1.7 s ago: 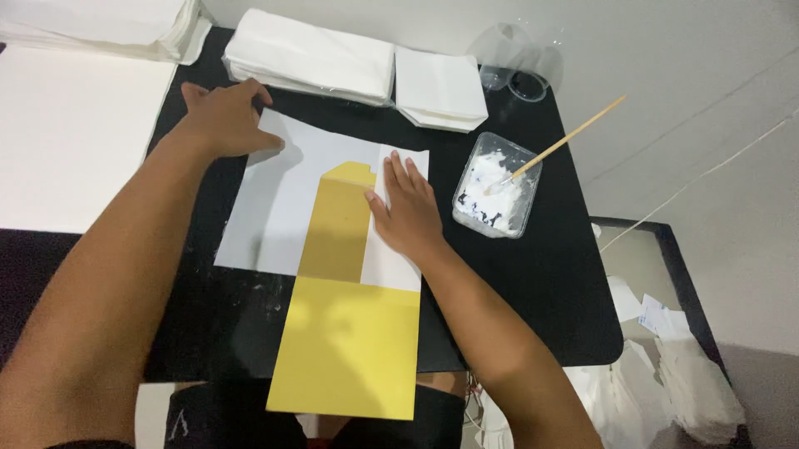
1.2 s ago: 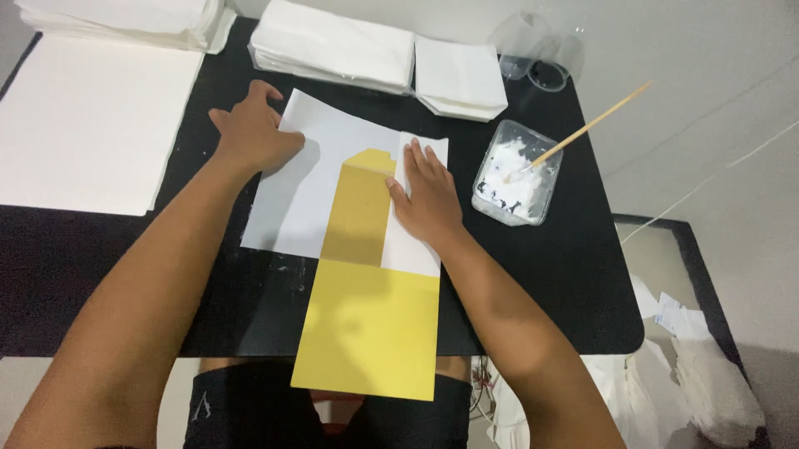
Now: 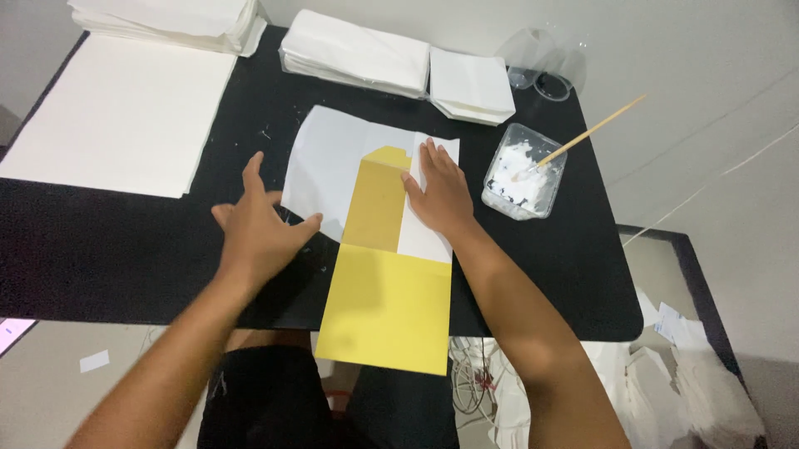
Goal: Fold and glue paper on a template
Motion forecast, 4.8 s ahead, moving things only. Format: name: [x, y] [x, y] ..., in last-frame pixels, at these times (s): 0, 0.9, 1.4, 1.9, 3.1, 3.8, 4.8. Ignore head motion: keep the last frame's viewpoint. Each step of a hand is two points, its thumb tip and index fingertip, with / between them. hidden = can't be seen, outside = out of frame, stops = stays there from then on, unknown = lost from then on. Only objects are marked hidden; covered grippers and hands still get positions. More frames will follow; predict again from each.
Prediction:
white paper sheet: [350, 178] [392, 182] [396, 186] [398, 190] [400, 187] [404, 202] [405, 201]
left hand: [316, 221]/[255, 156] [357, 222]/[310, 167] [366, 231]/[336, 169] [376, 239]/[367, 177] [407, 242]/[413, 216] [432, 164]/[430, 142] [420, 167]/[417, 143]
right hand: [403, 173]/[422, 147] [419, 175]/[421, 149] [422, 177]/[433, 143] [426, 181]/[435, 143] [435, 170]/[446, 140] [435, 172]/[444, 146] [436, 173]/[440, 147]

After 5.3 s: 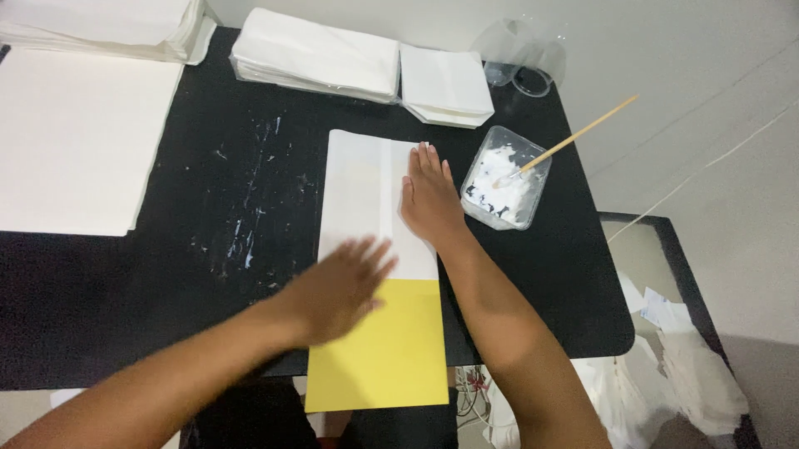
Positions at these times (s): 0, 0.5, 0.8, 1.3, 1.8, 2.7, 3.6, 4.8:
left hand: [380, 302]/[396, 259] [394, 183]/[389, 156] [396, 204]/[390, 174] [365, 198]/[354, 167] [363, 190]/[343, 158] [364, 197]/[368, 176] [418, 174]/[400, 174] [380, 152]/[361, 119]
right hand: [408, 176]/[412, 151] [405, 182]/[408, 155] [406, 182]/[408, 156] [402, 175]/[404, 164] [397, 181]/[409, 163] [412, 195]/[416, 188] [426, 189]/[423, 182] [410, 183]/[418, 173]

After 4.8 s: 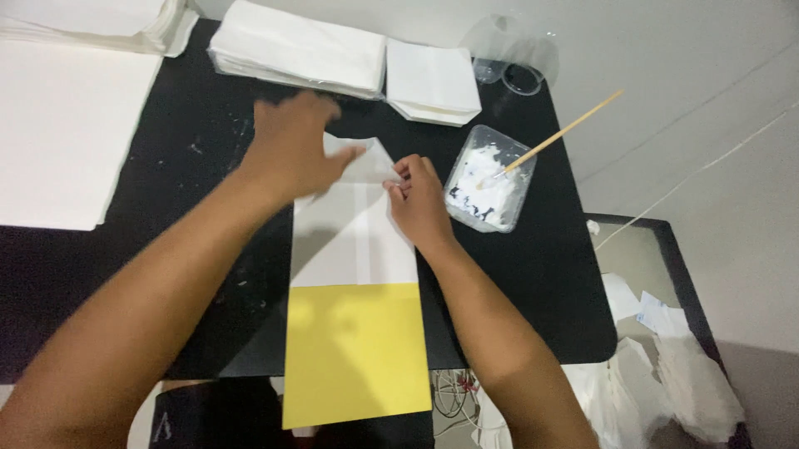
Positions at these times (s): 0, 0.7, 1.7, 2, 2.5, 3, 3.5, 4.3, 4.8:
left hand: [352, 148]/[335, 114] [338, 212]/[350, 189] [356, 215]/[361, 169] [353, 231]/[348, 188] [344, 234]/[358, 207] [336, 219]/[347, 187] [337, 240]/[348, 218] [367, 214]/[374, 152] [363, 223]/[375, 156]
right hand: [389, 181]/[398, 171] [392, 201]/[376, 187] [395, 205]/[387, 170] [395, 200]/[388, 174] [360, 203]/[382, 173] [360, 200]/[382, 172] [347, 212]/[380, 175] [348, 226]/[384, 170] [377, 198]/[414, 157]

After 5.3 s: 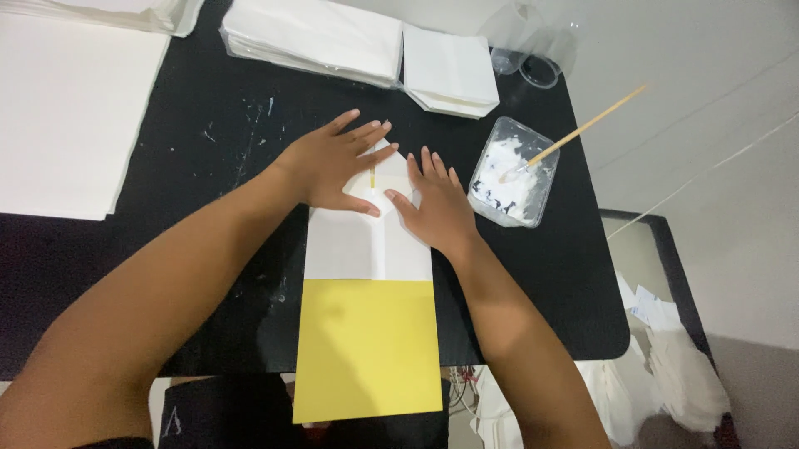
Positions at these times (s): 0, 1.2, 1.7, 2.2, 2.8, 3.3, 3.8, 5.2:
white paper sheet: [372, 218] [370, 215] [371, 215] [368, 217] [367, 222] [365, 228] [366, 229] [362, 239]
yellow cardboard template: [368, 314] [368, 314] [368, 314] [368, 314] [368, 314] [368, 314] [368, 314] [339, 358]
left hand: [388, 215]/[395, 150] [348, 207]/[361, 186] [351, 202]/[362, 188] [358, 210]/[366, 194] [355, 211]/[359, 205] [353, 207]/[358, 202] [347, 198]/[357, 188] [353, 207]/[336, 161]
right hand: [387, 191]/[409, 160] [401, 205]/[386, 175] [390, 210]/[379, 186] [372, 211]/[362, 200] [371, 207]/[367, 199] [377, 209]/[373, 196] [377, 186]/[372, 180] [366, 204]/[398, 149]

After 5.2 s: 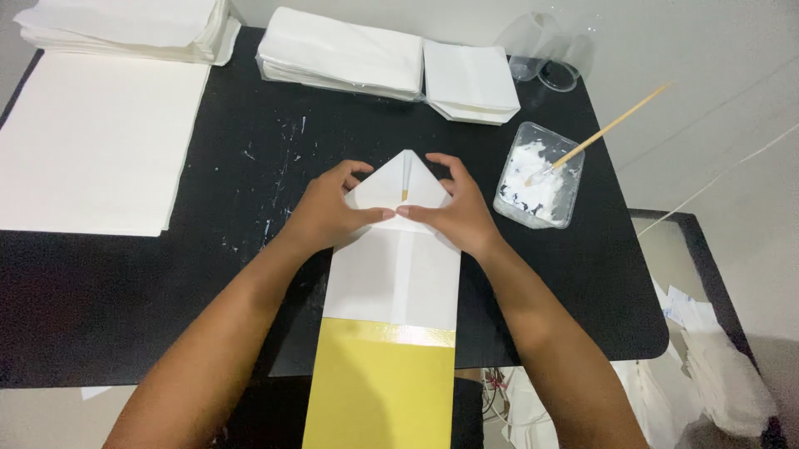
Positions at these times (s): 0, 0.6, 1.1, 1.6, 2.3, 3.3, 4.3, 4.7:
white paper sheet: [396, 246] [403, 234] [396, 242] [406, 254] [410, 268] [408, 276] [417, 254] [411, 271]
yellow cardboard template: [386, 359] [393, 352] [393, 367] [413, 376] [439, 385] [442, 375] [431, 356] [427, 368]
left hand: [388, 215]/[368, 172] [386, 218]/[376, 194] [383, 212]/[372, 195] [392, 220]/[374, 209] [405, 204]/[400, 200] [411, 199]/[410, 201] [398, 185]/[402, 173] [403, 192]/[416, 182]
right hand: [400, 212]/[427, 158] [410, 215]/[431, 147] [405, 231]/[419, 149] [405, 214]/[418, 165] [396, 227]/[404, 165] [389, 235]/[397, 174] [406, 210]/[416, 173] [396, 218]/[402, 175]

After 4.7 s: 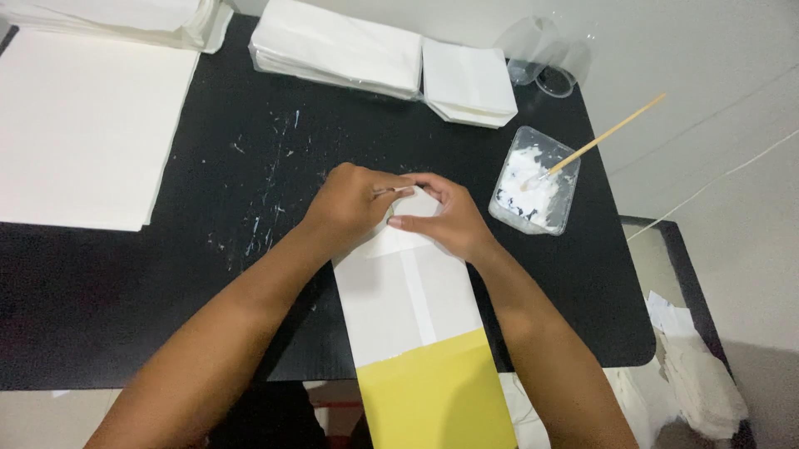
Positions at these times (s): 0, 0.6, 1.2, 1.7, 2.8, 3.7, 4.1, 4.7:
white paper sheet: [404, 272] [415, 265] [412, 255] [414, 257] [415, 254] [412, 254] [413, 248] [404, 238]
yellow cardboard template: [429, 382] [433, 371] [424, 361] [428, 365] [426, 362] [423, 362] [416, 355] [395, 337]
left hand: [400, 191]/[413, 181] [408, 214]/[429, 191] [398, 192]/[400, 178] [405, 202]/[408, 176] [385, 168]/[399, 177] [401, 196]/[399, 189] [399, 186]/[391, 156] [391, 216]/[395, 200]
right hand: [391, 217]/[398, 173] [406, 211]/[415, 166] [413, 204]/[421, 160] [419, 202]/[429, 155] [423, 190]/[435, 154] [420, 192]/[432, 157] [424, 185]/[437, 154] [429, 185]/[436, 154]

